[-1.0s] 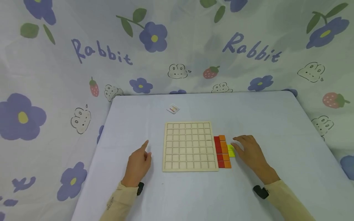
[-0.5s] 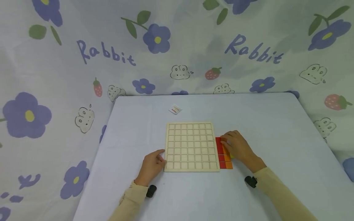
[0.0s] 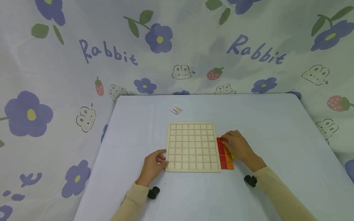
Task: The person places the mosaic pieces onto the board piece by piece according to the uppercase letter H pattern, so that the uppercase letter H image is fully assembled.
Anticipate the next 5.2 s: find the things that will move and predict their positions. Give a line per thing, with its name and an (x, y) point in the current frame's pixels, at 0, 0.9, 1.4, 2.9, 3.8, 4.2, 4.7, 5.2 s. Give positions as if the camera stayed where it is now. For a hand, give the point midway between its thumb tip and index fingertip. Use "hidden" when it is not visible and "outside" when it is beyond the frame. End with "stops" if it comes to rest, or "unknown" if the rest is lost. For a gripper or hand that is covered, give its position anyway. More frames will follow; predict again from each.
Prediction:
red square mosaic tile: (220, 140) (220, 139) (219, 139) (220, 136) (208, 132) (200, 131) stops
right hand: (220, 142) (219, 140) (218, 140) (220, 139) (207, 135) (199, 133) (195, 133) (196, 134)

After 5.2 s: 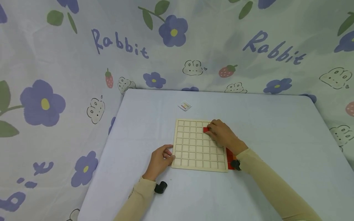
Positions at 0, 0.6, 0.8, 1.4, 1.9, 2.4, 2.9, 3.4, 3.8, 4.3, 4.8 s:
red square mosaic tile: hidden hidden hidden (229, 146) (229, 146) (228, 145) (229, 144) (229, 143) (222, 140) (209, 134) (205, 133)
right hand: (204, 132) (207, 129) (216, 130) (226, 145) (228, 146) (228, 147) (228, 147) (228, 145) (222, 142) (208, 137) (203, 135)

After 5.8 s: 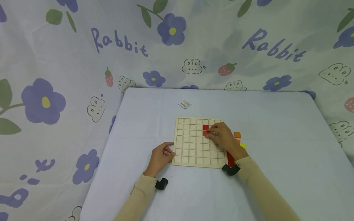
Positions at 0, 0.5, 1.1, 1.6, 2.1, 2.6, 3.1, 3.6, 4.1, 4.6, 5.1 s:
right hand: (204, 135) (204, 133) (205, 131) (204, 133) (212, 135) (221, 140) (227, 147) (227, 149) stops

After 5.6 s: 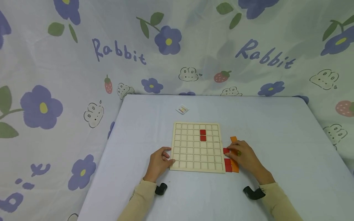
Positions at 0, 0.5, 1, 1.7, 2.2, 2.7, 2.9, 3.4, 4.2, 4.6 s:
red square mosaic tile: (226, 150) (226, 150) (227, 148) (216, 147) (209, 146) (203, 145) stops
right hand: (225, 154) (225, 153) (226, 151) (215, 151) (206, 150) (201, 147) (200, 147) (201, 146) stops

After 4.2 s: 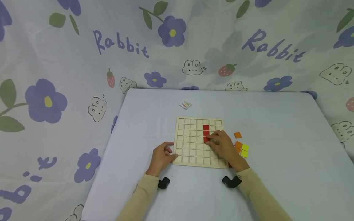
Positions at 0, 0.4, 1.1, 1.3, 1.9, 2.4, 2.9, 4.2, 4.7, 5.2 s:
red square mosaic tile: (231, 158) (231, 158) (231, 158) (231, 158) (231, 157) (231, 155) (231, 155) (227, 152) (220, 149) (209, 148)
right hand: (204, 141) (205, 141) (221, 151) (225, 154) (228, 158) (229, 158) (230, 158) (227, 155) (218, 153) (207, 151)

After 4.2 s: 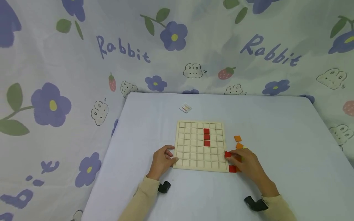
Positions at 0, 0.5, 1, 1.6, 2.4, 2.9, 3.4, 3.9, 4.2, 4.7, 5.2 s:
red square mosaic tile: (228, 155) (220, 152) (210, 151) (207, 149) stops
right hand: (228, 158) (219, 156) (208, 154) (206, 152) (205, 152) (207, 152) (222, 159) (228, 166) (230, 168) (230, 171) (232, 171)

